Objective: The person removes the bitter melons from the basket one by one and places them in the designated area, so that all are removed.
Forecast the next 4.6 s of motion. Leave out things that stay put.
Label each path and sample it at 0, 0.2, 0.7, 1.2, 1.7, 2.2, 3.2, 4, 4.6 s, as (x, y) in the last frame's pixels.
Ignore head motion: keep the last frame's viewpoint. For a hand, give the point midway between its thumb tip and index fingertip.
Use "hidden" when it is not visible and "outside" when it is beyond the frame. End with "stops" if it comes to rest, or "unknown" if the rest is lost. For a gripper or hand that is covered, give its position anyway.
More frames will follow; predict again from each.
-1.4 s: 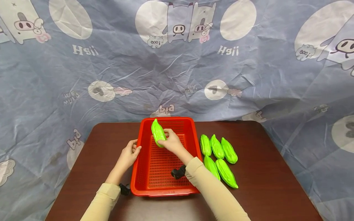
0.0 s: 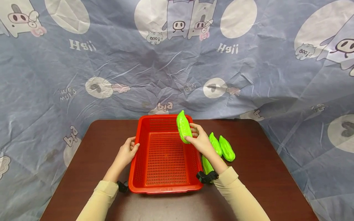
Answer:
green bitter melon: (184, 128) (192, 127) (205, 132) (216, 143) (230, 154) (236, 165) (236, 175) stops
right hand: (191, 130) (199, 130) (213, 135) (225, 146) (237, 157) (243, 169) (245, 177) (244, 176) (245, 166)

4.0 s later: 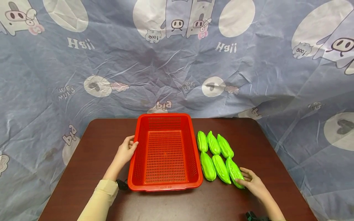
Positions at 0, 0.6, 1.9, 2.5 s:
left hand: (140, 139) (137, 140) (147, 131) (158, 124)
right hand: (242, 173) (243, 164) (211, 134) (197, 122)

